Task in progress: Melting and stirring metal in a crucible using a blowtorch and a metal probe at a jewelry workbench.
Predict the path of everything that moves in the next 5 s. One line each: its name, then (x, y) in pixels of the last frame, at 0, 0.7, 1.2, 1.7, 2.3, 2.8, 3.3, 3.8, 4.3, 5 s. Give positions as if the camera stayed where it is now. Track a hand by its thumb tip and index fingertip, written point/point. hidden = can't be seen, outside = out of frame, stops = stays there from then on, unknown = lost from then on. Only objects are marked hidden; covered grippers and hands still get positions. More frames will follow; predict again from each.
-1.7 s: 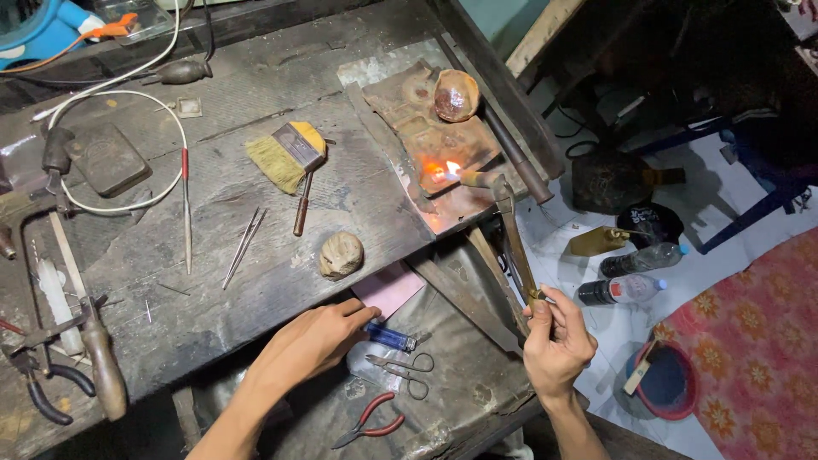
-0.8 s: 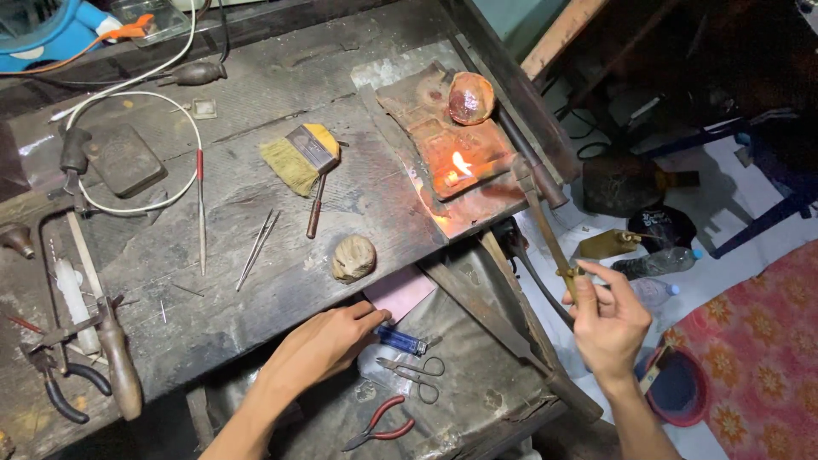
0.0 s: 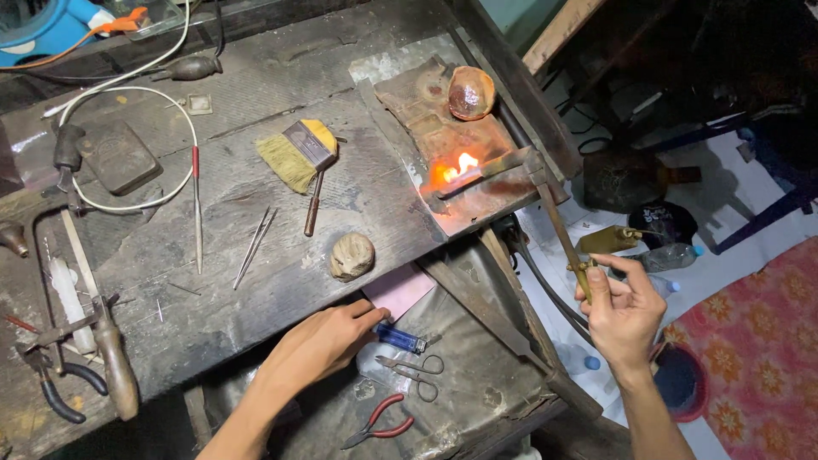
left hand: (344, 346)/(384, 317) (355, 341)/(384, 319) (352, 343)/(387, 315) (350, 345)/(385, 317) (355, 341)/(386, 318) (358, 340)/(385, 318) (359, 338)/(385, 319) (352, 346)/(386, 318) (350, 348)/(385, 317) (357, 342)/(385, 320)

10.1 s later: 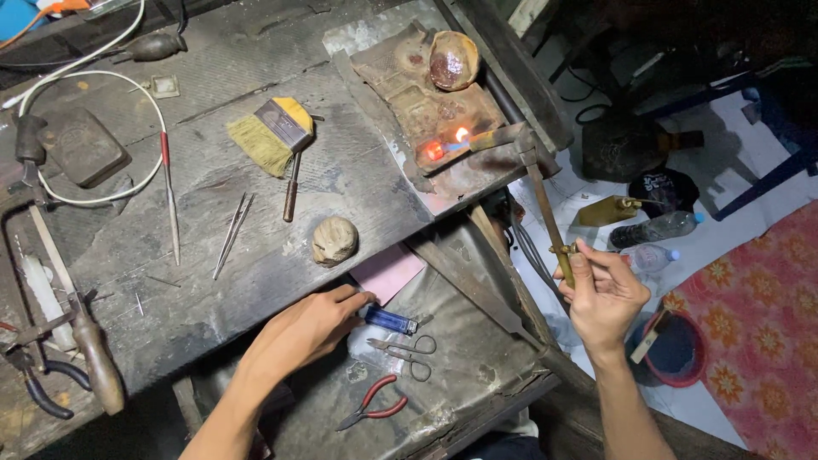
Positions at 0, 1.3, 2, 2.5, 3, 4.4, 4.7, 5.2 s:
left hand: (347, 322)/(371, 302) (348, 320)/(372, 300) (362, 322)/(365, 310) stops

